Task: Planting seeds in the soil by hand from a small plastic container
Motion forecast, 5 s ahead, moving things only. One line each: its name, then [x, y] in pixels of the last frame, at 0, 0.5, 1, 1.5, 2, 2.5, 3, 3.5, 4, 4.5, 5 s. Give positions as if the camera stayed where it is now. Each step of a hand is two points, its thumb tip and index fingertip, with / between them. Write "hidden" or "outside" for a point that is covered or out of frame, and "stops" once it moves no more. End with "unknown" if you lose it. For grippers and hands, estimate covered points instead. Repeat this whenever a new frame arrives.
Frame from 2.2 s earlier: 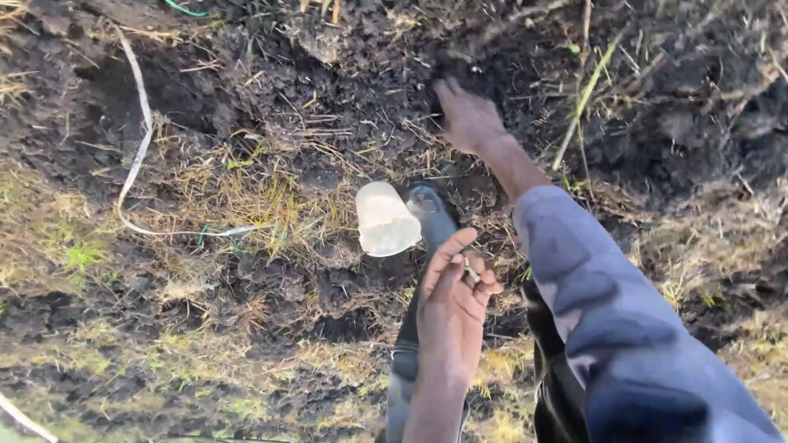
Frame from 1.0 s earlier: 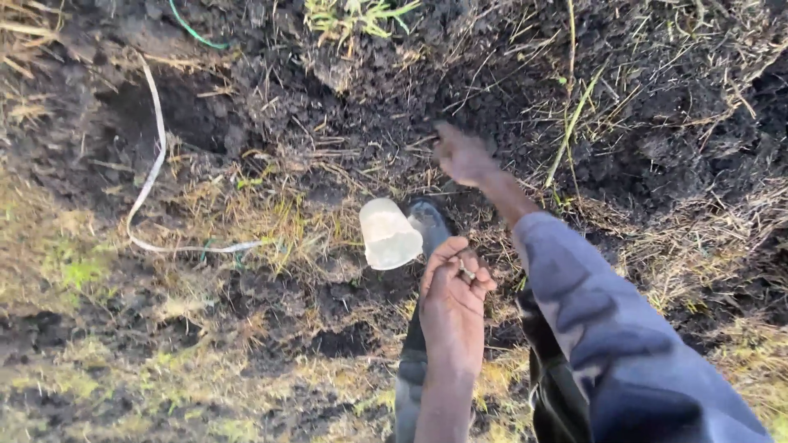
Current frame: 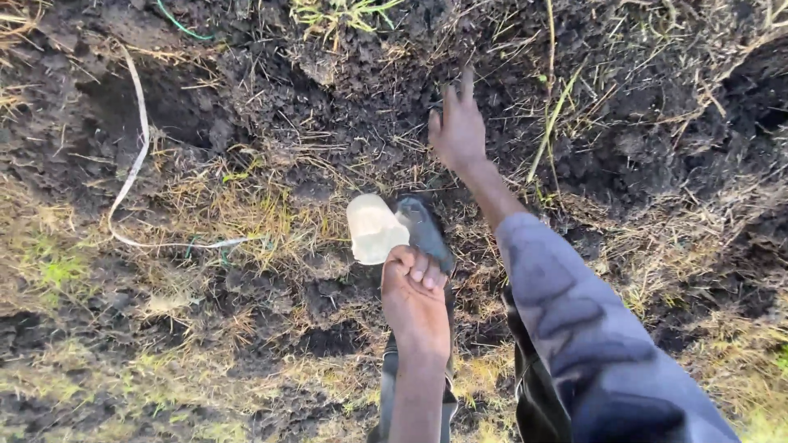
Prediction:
small translucent plastic container: [376, 229] [376, 229] [376, 229] [376, 229] [368, 222] [360, 222] [461, 284] [535, 399] [557, 300] outside outside
left hand: [415, 261]/[410, 270] [409, 258]/[412, 264] [391, 262]/[398, 256] [374, 269]/[386, 272] [349, 238]/[342, 249] [355, 250]/[340, 250] [441, 312]/[443, 316] [502, 428]/[502, 428] [543, 326]/[536, 328] outside outside
right hand: [432, 121]/[435, 94] [453, 135]/[431, 115] [461, 190]/[461, 181] [502, 293]/[501, 278] [546, 318]/[537, 298] [578, 337]/[573, 328] [640, 360]/[622, 349] [715, 390]/[715, 398] outside outside outside

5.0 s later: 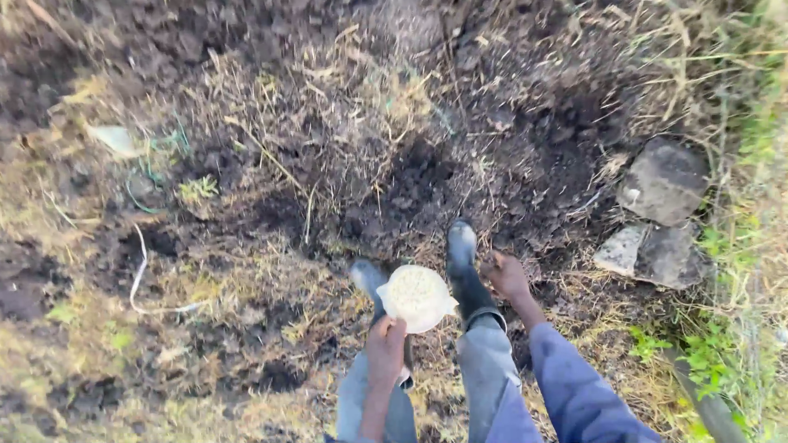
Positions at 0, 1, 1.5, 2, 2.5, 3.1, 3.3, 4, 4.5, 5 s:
small translucent plastic container: [416, 298] [405, 265] [402, 267] [404, 268] [404, 268] [404, 267] [402, 263] [407, 274] stops
left hand: [403, 318]/[400, 335] [389, 280]/[391, 288] [385, 280]/[386, 287] [385, 279]/[385, 283] [386, 276]/[386, 282] [384, 279]/[382, 285] [386, 271]/[381, 279] [387, 281]/[383, 284] [389, 288]/[389, 290] [381, 283]/[380, 286]
right hand: [482, 267]/[481, 264] [390, 189]/[405, 174] [397, 190]/[394, 167] [388, 214]/[393, 192] [423, 199]/[431, 199] [420, 201]/[417, 184] [413, 205]/[415, 195] [393, 269]/[392, 268] [392, 259]/[389, 258] [397, 253]/[393, 250]

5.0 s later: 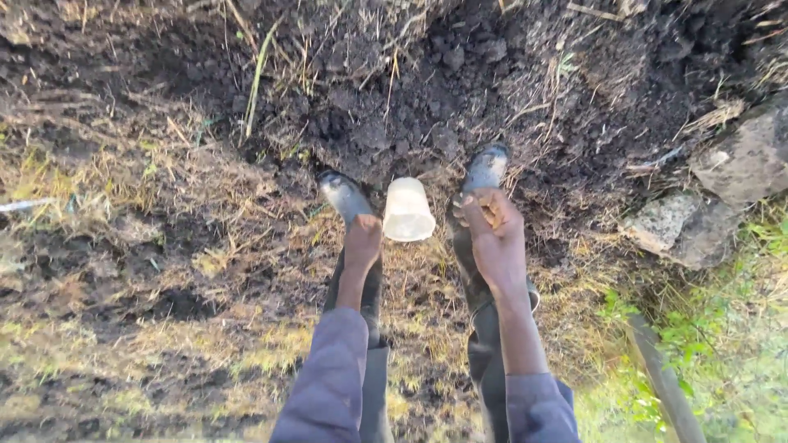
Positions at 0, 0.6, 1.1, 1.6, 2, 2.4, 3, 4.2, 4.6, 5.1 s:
handful of pale seeds: hidden [438, 150] [450, 144] [451, 128] [435, 115] [426, 114] [431, 111] [423, 223] [404, 203] [398, 198]
left hand: [382, 225]/[375, 225] [433, 155]/[452, 126] [452, 151]/[466, 119] [460, 131]/[464, 108] [455, 112]/[452, 99] [452, 109]/[444, 96] [441, 115]/[443, 97] [442, 217]/[444, 212] [421, 199]/[426, 195] [419, 193]/[424, 188]
right hand: [468, 205]/[460, 197] [493, 196]/[487, 193] [506, 187]/[500, 184] [513, 179]/[505, 175] [515, 173]/[508, 169] [517, 169]/[507, 165] [515, 166]/[506, 160] [456, 101]/[456, 83] [454, 105]/[449, 77] [438, 97]/[430, 73]

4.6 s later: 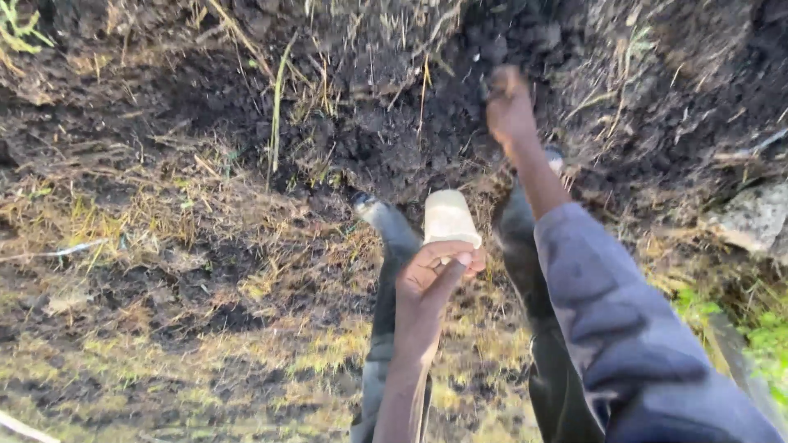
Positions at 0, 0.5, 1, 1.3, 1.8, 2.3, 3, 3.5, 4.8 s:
handful of pale seeds: [445, 261] [437, 254] [439, 251] [434, 249] [430, 246] [434, 244] [438, 246] [435, 244] hidden
left hand: [466, 260]/[470, 246] [462, 250]/[467, 237] [463, 249]/[467, 233] [458, 248]/[465, 232] [452, 243]/[458, 229] [457, 244]/[465, 230] [465, 245]/[472, 230] [456, 244]/[463, 226] [425, 244]/[439, 247]
right hand: [493, 109]/[486, 76] [473, 101]/[462, 73] [467, 109]/[468, 64] [508, 93]/[519, 64] [488, 72]/[493, 40] [497, 80]/[505, 36] [458, 110]/[466, 84] [454, 125]/[440, 88] [477, 135]/[476, 116]

